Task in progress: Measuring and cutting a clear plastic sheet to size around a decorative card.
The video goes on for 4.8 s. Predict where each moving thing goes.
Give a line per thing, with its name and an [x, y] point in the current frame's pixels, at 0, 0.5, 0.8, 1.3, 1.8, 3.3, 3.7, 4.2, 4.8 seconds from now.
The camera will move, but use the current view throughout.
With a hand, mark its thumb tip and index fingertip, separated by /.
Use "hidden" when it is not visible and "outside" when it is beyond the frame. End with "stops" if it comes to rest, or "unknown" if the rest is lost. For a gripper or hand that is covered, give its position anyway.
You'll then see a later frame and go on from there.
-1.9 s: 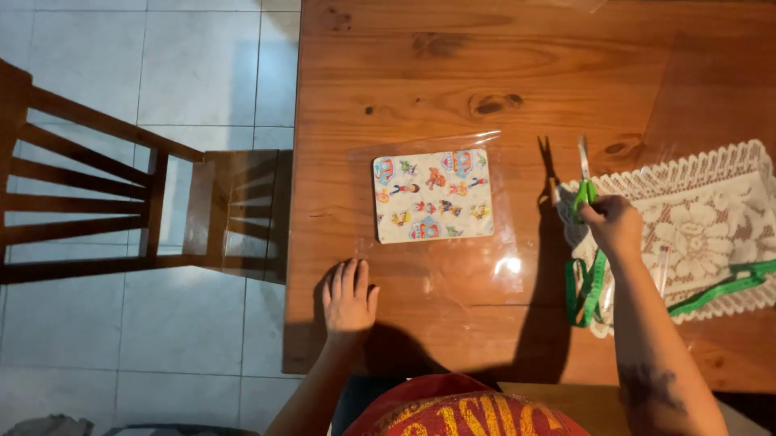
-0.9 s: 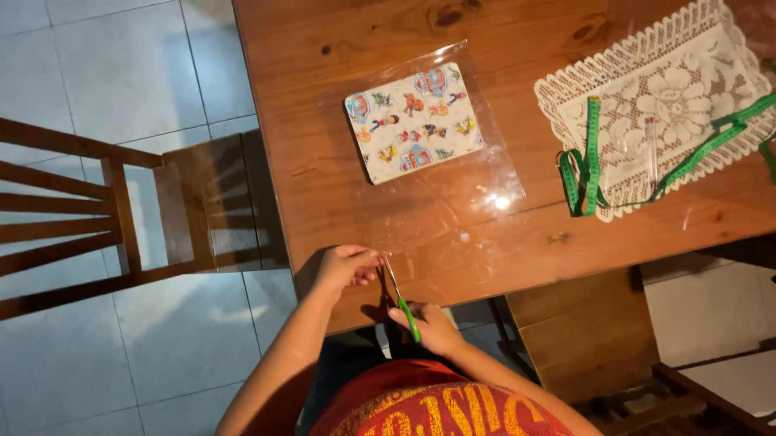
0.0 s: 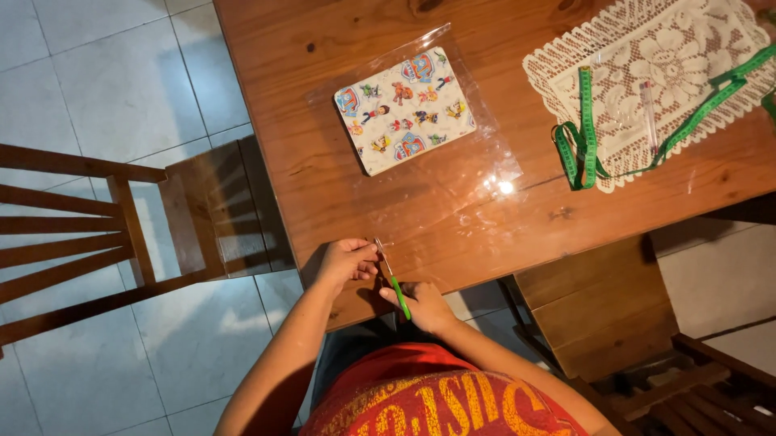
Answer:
green-handled scissors: [394, 282] [394, 282] [393, 282] [393, 281] [395, 282] [387, 268] [385, 266] [381, 260] [378, 254]
right hand: [379, 289]/[399, 312] [377, 289]/[400, 313] [377, 289]/[399, 313] [380, 289]/[400, 311] [382, 290]/[401, 310] [379, 278]/[393, 299] [374, 277]/[395, 298] [377, 271]/[389, 292] [366, 262]/[385, 283]

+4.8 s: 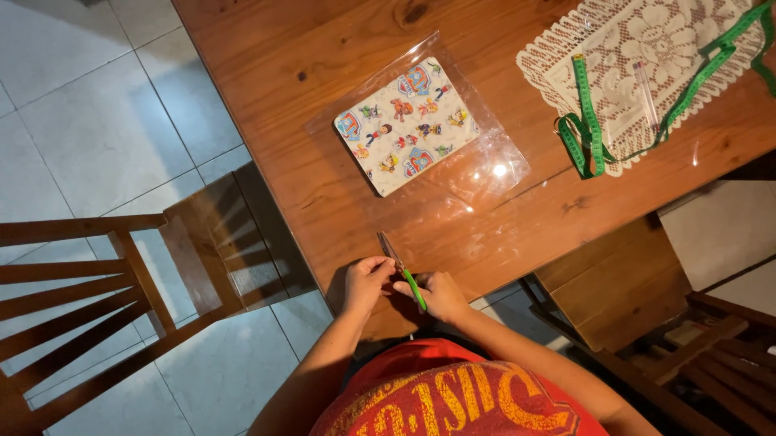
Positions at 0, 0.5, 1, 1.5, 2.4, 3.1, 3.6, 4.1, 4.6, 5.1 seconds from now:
green-handled scissors: [405, 272] [403, 267] [402, 266] [399, 262] [396, 256] [393, 252] [392, 248] [390, 245] [386, 241] [383, 236]
left hand: [393, 262]/[392, 261] [393, 263]/[393, 263] [393, 262]/[393, 262] [382, 247]/[380, 251] [374, 229]/[373, 231] [374, 229]/[374, 230] [371, 218]/[370, 220] stops
right hand: [395, 283]/[416, 300] [398, 282]/[413, 298] [398, 278]/[412, 295] [392, 276]/[412, 294] [384, 267]/[406, 285] [383, 262]/[404, 280] [380, 258]/[402, 276] [379, 253]/[403, 271] [377, 251]/[397, 268] [374, 246]/[394, 265]

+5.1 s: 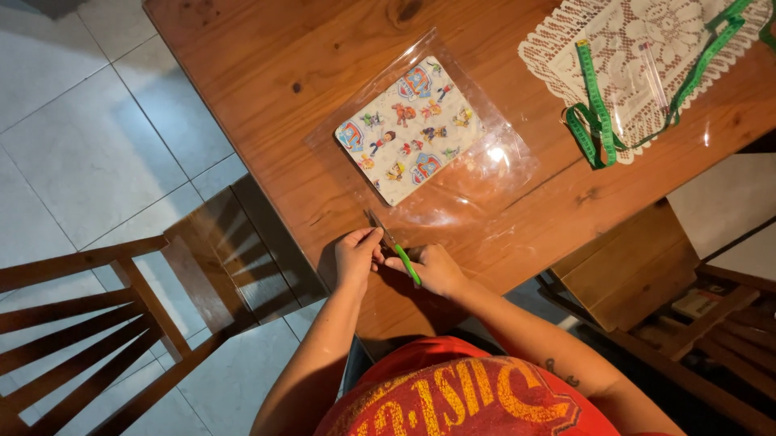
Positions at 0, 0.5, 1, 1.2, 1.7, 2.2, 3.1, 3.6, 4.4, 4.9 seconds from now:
green-handled scissors: [398, 248] [393, 243] [390, 237] [389, 236] [386, 232] [384, 230] [380, 225] [376, 220] stops
left hand: [382, 231]/[380, 232] [381, 232]/[379, 233] [382, 233]/[380, 232] [381, 232]/[379, 232] [379, 232]/[377, 231] [378, 234]/[376, 232] [374, 244]/[370, 232] [372, 241]/[375, 234] [353, 198]/[358, 206] [361, 204]/[359, 207]
right hand: [390, 260]/[411, 277] [391, 257]/[405, 275] [391, 251]/[406, 271] [388, 249]/[402, 269] [384, 246]/[400, 266] [382, 244]/[400, 265] [378, 235]/[393, 255] [373, 233]/[389, 253] [378, 236]/[388, 253] [373, 233]/[386, 251]

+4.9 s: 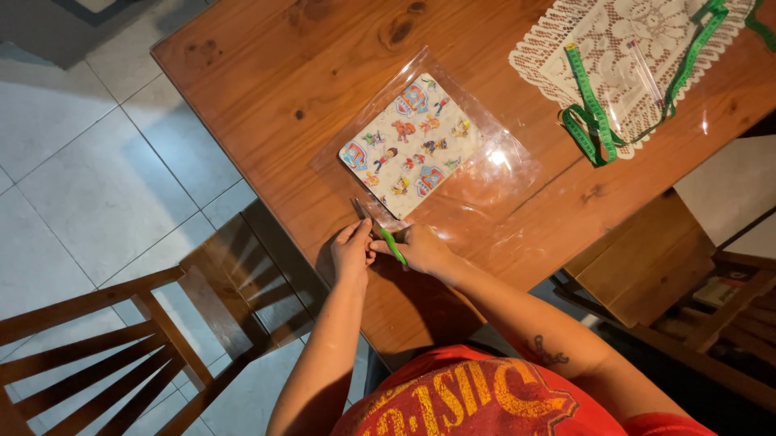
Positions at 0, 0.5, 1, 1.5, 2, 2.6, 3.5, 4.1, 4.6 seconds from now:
green-handled scissors: [384, 231] [383, 229] [379, 224] [374, 219] [372, 216] [369, 211] [362, 207] [359, 201] [353, 198]
left hand: [369, 220]/[367, 224] [370, 220]/[368, 223] [370, 223]/[367, 224] [368, 226]/[366, 224] [365, 231]/[363, 227] [365, 235]/[367, 230] [368, 236]/[369, 232] stops
right hand: [383, 248]/[398, 264] [382, 244]/[401, 265] [381, 238]/[400, 256] [375, 234]/[393, 252] [375, 232]/[391, 249] [371, 227]/[389, 248] [367, 221]/[385, 240] [363, 218]/[381, 232] [360, 210]/[377, 229]

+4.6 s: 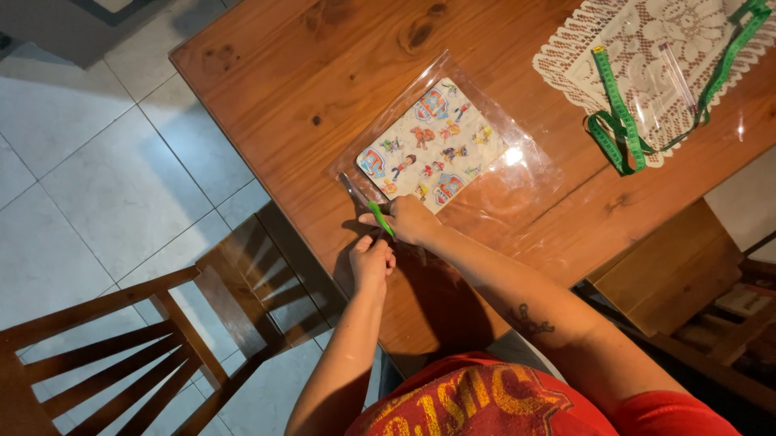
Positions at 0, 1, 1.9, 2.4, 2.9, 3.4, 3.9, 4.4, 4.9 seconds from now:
green-handled scissors: [371, 206] [362, 197] [381, 279] [472, 341] [511, 261] [523, 78] [516, 64] stops
green measuring tape: [628, 140] [628, 140] [628, 140] [628, 140] [628, 140] [628, 140] [701, 154] [707, 146] [658, 173]
thin clear plastic strip: hidden [347, 202] [335, 260] hidden hidden hidden hidden hidden hidden
left hand: [387, 247]/[386, 242] [388, 243]/[388, 239] [347, 301]/[345, 295] unknown
right hand: [377, 217]/[393, 237] [361, 208]/[382, 221] [377, 302]/[391, 277] [470, 364]/[474, 347] [510, 275]/[520, 242] [529, 102]/[545, 72] [611, 154]/[617, 115] [603, 128]/[611, 103] [608, 125]/[613, 116]

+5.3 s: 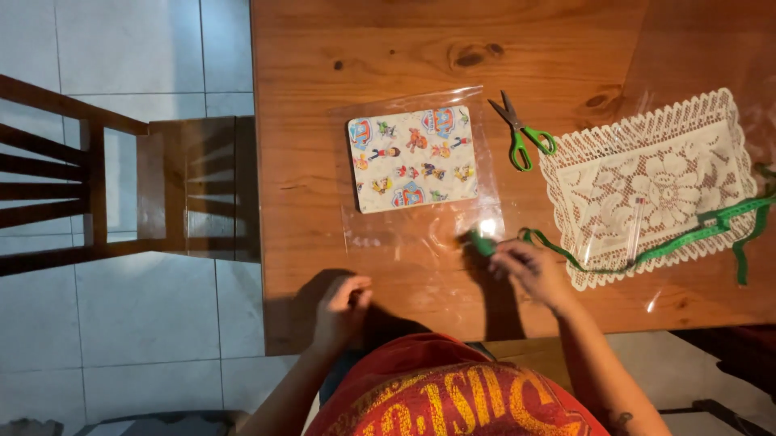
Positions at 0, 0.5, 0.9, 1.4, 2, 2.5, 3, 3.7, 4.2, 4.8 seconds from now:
green measuring tape: [560, 252] [548, 264] [547, 240] [532, 222] [536, 215] [555, 200] [543, 185] [552, 188] [590, 202] [541, 135]
left hand: [371, 290]/[368, 278] [399, 272]/[404, 265] [381, 239]/[377, 228] [371, 173]/[371, 159] [348, 128]/[322, 95] [344, 141]/[336, 116] [347, 141]/[337, 113] [355, 148]/[337, 114] [353, 145]/[336, 114] [354, 153]/[337, 117]
right hand: [495, 259]/[493, 255] [424, 271]/[425, 272] [418, 241]/[423, 234] [400, 181]/[405, 176] [402, 173]/[407, 171] [381, 115]/[383, 113] [379, 115]/[377, 109] [373, 120]/[372, 117] [412, 114]/[412, 110] [492, 105]/[495, 104]

